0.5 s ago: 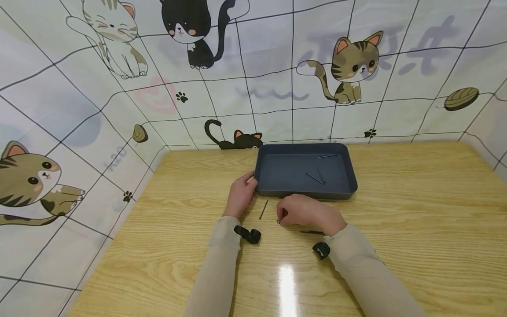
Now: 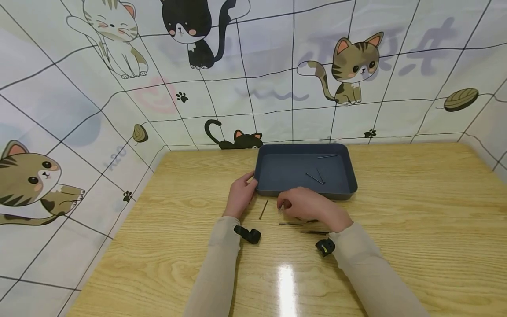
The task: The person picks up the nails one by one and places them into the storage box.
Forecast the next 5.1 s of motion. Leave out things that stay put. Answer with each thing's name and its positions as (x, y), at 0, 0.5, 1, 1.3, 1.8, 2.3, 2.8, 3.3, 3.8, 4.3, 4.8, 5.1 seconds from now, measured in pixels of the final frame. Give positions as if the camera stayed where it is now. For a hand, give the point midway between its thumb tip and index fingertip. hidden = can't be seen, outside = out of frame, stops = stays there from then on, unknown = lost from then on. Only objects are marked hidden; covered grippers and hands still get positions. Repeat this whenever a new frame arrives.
metal nail: (285, 214) (289, 210) (293, 209) (294, 208) (288, 204) (295, 180) (302, 169) (304, 173) (304, 174) (302, 176) stops
right hand: (283, 211) (284, 205) (286, 202) (286, 201) (288, 192) (299, 173) (305, 170) (304, 174) (307, 180) stops

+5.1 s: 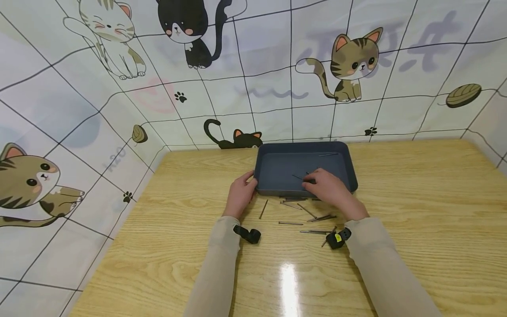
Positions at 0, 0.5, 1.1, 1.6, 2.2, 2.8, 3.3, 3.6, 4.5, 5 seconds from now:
right hand: (306, 183) (306, 182) (307, 178) (301, 177) (290, 185) (283, 193) (282, 211) (282, 221) (286, 223) (286, 222)

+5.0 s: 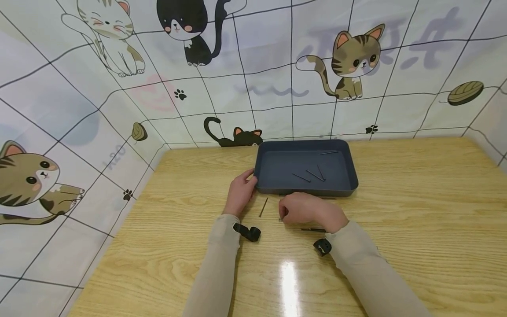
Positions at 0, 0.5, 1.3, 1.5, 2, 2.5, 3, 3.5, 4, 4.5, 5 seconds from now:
metal nail: (286, 221) (285, 217) (289, 203) (291, 199) (287, 185) (292, 172) (299, 169) (303, 171) (301, 172) (299, 177) (286, 182)
right hand: (286, 220) (285, 217) (284, 199) (286, 193) (291, 177) (295, 171) (303, 171) (306, 171) (305, 175) (306, 179) (306, 180)

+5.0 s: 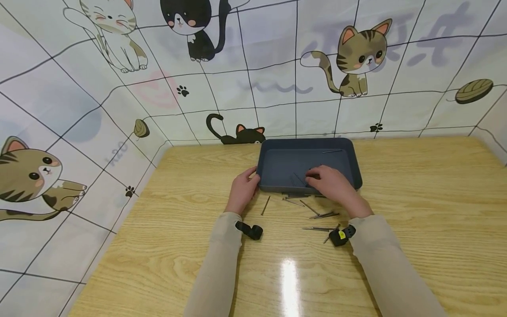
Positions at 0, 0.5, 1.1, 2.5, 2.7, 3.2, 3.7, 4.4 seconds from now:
metal nail: (265, 205) (265, 205) (265, 205) (265, 205) (265, 206) (268, 207) (271, 210) (275, 214)
right hand: (310, 178) (309, 177) (300, 174) (267, 207) (268, 209) (273, 207) (278, 208) (282, 213)

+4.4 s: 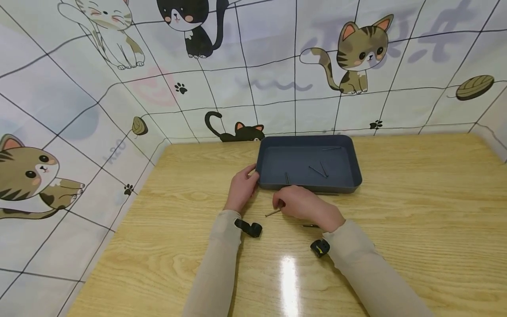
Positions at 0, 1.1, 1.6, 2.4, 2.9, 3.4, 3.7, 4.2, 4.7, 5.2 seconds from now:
metal nail: (274, 212) (274, 212) (275, 208) (275, 198) (289, 170) (308, 164) (311, 169) (312, 171) (311, 177) (311, 178)
right hand: (281, 211) (284, 214) (287, 211) (284, 203) (297, 174) (318, 163) (318, 166) (319, 168) (321, 172) (322, 173)

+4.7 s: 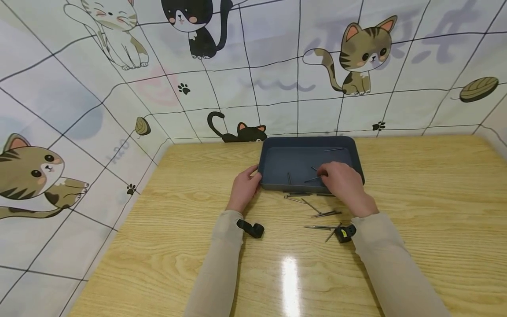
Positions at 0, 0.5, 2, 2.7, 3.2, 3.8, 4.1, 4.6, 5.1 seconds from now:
metal nail: (295, 200) (295, 200) (295, 200) (295, 200) (292, 198) (294, 201) (294, 206) (294, 210) (292, 210)
metal nail: (311, 206) (311, 206) (311, 206) (311, 206) (304, 210) (296, 215) (300, 222) stops
right hand: (323, 176) (324, 177) (302, 179) (294, 195) (293, 200) (294, 202) (295, 205) (299, 208) (296, 211)

